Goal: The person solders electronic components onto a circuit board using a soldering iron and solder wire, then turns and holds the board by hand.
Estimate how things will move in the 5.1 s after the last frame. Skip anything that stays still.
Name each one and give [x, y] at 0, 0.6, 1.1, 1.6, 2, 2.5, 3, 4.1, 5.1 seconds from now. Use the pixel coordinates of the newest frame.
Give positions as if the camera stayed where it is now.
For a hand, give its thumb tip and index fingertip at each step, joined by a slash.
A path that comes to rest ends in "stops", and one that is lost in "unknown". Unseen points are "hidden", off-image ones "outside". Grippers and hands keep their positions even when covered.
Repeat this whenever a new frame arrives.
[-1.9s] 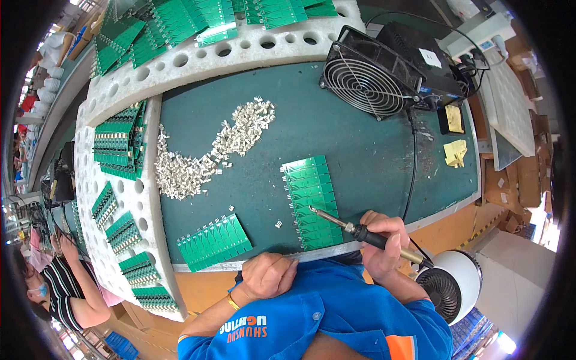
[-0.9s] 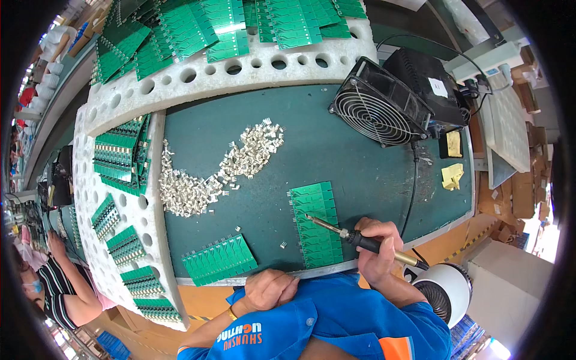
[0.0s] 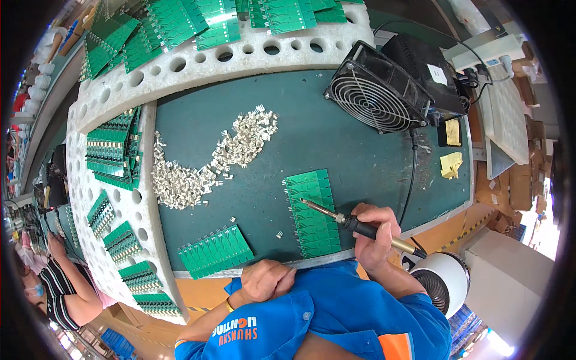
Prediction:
soldering iron with black and gold handle: [352, 223] [352, 221] [350, 220] [429, 211] [486, 135] [435, 211] [343, 252] stops
left hand: [293, 268]/[288, 269] [292, 264]/[288, 267] [292, 263]/[288, 264] [283, 264]/[278, 265] [289, 263]/[283, 263] [300, 263]/[300, 255] [298, 261]/[301, 253] [299, 259]/[305, 250] [298, 259]/[307, 250]
right hand: [388, 227]/[361, 215] [387, 224]/[361, 213] [385, 219]/[359, 214] [456, 223]/[438, 209] [491, 132]/[487, 124] [443, 227]/[445, 211] [350, 263]/[349, 246] [345, 245]/[343, 244] [340, 251]/[339, 249]

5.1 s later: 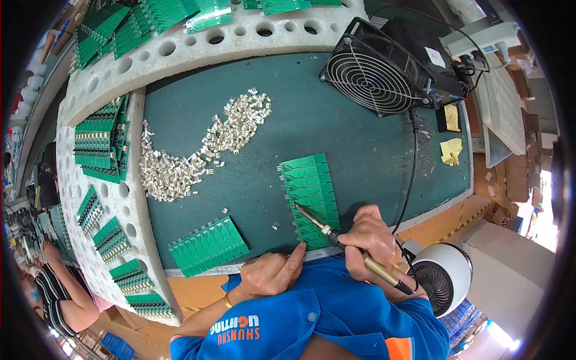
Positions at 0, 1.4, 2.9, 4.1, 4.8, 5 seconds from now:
soldering iron with black and gold handle: [340, 241] [344, 237] [337, 195] [350, 232] [291, 222] [286, 196]
green circuit board panel: [310, 201] [310, 201] [310, 201] [274, 237] [223, 230] [219, 220]
thin piece of solder wire: hidden hidden [268, 221] [228, 257] hidden hidden
left hand: [295, 253]/[304, 243] [291, 256]/[300, 244] [273, 226]/[275, 218] [255, 266]/[252, 236] [215, 262]/[208, 227] [211, 257]/[205, 222]
right hand: [340, 243]/[340, 240] [348, 252]/[346, 237] [328, 217]/[332, 210] [317, 251]/[341, 256] [275, 267]/[281, 235] [265, 243]/[276, 217]

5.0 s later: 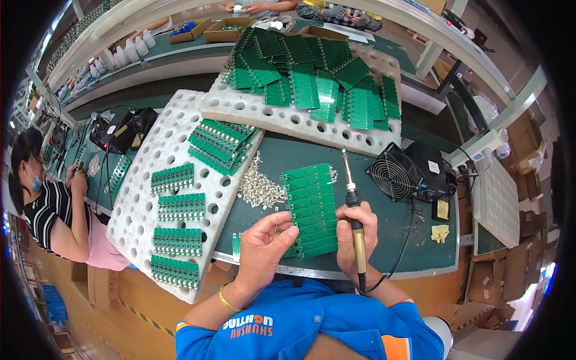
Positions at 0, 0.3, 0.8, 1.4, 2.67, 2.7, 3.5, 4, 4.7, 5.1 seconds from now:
soldering iron with black and gold handle: [353, 201] [353, 198] [352, 195] [351, 196] [355, 215] [355, 216] [362, 218] [363, 226] [354, 223] [350, 217]
green circuit board panel: [311, 211] [312, 207] [311, 205] [311, 205] [317, 222] [317, 222] [320, 223] [318, 224] [312, 221] [307, 219]
left hand: [294, 230]/[296, 213] [294, 227]/[296, 210] [296, 222]/[295, 204] [294, 224]/[296, 208] [293, 213]/[292, 203] [293, 213]/[292, 203] [297, 221]/[291, 207] [292, 216]/[287, 202] [284, 210]/[280, 200] [279, 209]/[275, 197]
right hand: [334, 223]/[345, 209] [329, 218]/[344, 207] [328, 215]/[343, 205] [328, 215]/[344, 205] [332, 233]/[347, 224] [332, 232]/[347, 224] [338, 232]/[352, 227] [337, 238]/[352, 234] [333, 236]/[340, 232] [332, 230]/[338, 224]

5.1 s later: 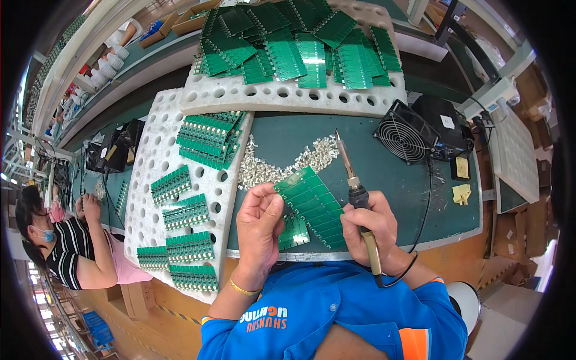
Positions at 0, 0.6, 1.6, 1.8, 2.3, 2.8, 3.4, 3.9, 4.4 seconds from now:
soldering iron with black and gold handle: [359, 198] [354, 190] [355, 175] [357, 172] [356, 169] [359, 165] stops
green circuit board panel: [312, 205] [309, 195] [313, 185] [315, 184] [315, 184] [316, 181] stops
left hand: [280, 198]/[274, 186] [288, 207]/[288, 198] [300, 212]/[299, 209] [301, 212]/[300, 208] [301, 210]/[301, 207] [303, 214]/[302, 206] [307, 221]/[302, 206] [310, 222]/[306, 205] [317, 223]/[314, 205]
right hand: [342, 214]/[346, 210] [339, 205]/[346, 203] [342, 198]/[350, 186] [343, 195]/[352, 183] [344, 194]/[352, 183] [347, 190]/[354, 180] [348, 186]/[353, 173] stops

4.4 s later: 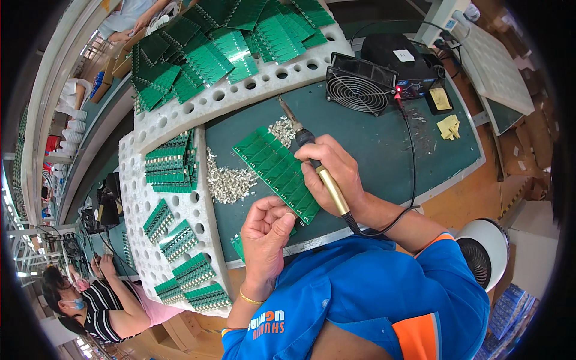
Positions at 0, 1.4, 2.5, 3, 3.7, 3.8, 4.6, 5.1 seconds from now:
soldering iron with black and gold handle: [306, 140] [314, 134] [316, 134] [317, 137] [315, 137] [313, 136] [309, 133] [328, 115]
green circuit board panel: [276, 173] [301, 159] [306, 160] [310, 163] [307, 163] [305, 162] [298, 157] [291, 153]
left hand: [288, 216]/[280, 198] [316, 200]/[305, 180] [324, 204]/[313, 184] [327, 206]/[316, 189] [323, 204]/[313, 189] [321, 203]/[311, 188] [319, 205]/[303, 183] [304, 206]/[300, 195]
right hand: [307, 166]/[301, 152] [314, 156]/[310, 145] [316, 155]/[314, 146] [315, 159]/[314, 149] [313, 158]/[311, 148] [312, 158]/[310, 148] [310, 155]/[306, 145] [316, 148]/[321, 129]

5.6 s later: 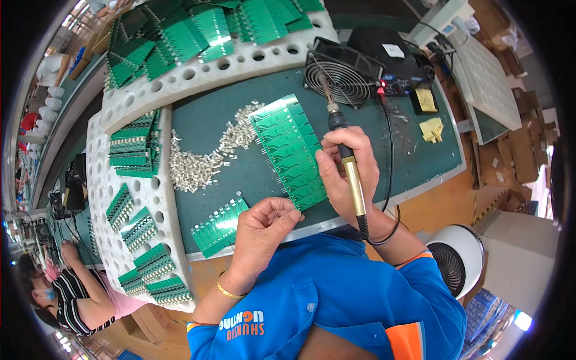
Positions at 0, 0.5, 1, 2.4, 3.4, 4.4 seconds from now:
soldering iron with black and gold handle: [337, 122] [347, 172] [378, 240] [360, 255] [371, 251] [345, 192]
green circuit board panel: [291, 151] [315, 186] [317, 188] [316, 188] [315, 188] [310, 185]
left hand: [295, 214]/[294, 208] [314, 233]/[313, 231] [316, 232]/[315, 232] [315, 235]/[315, 235] [314, 235]/[314, 236] [308, 235]/[306, 231]
right hand: [319, 152]/[328, 136] [337, 193]/[341, 182] [391, 273]/[375, 247] [364, 271]/[360, 258] [373, 265]/[372, 254] [329, 213]/[342, 201]

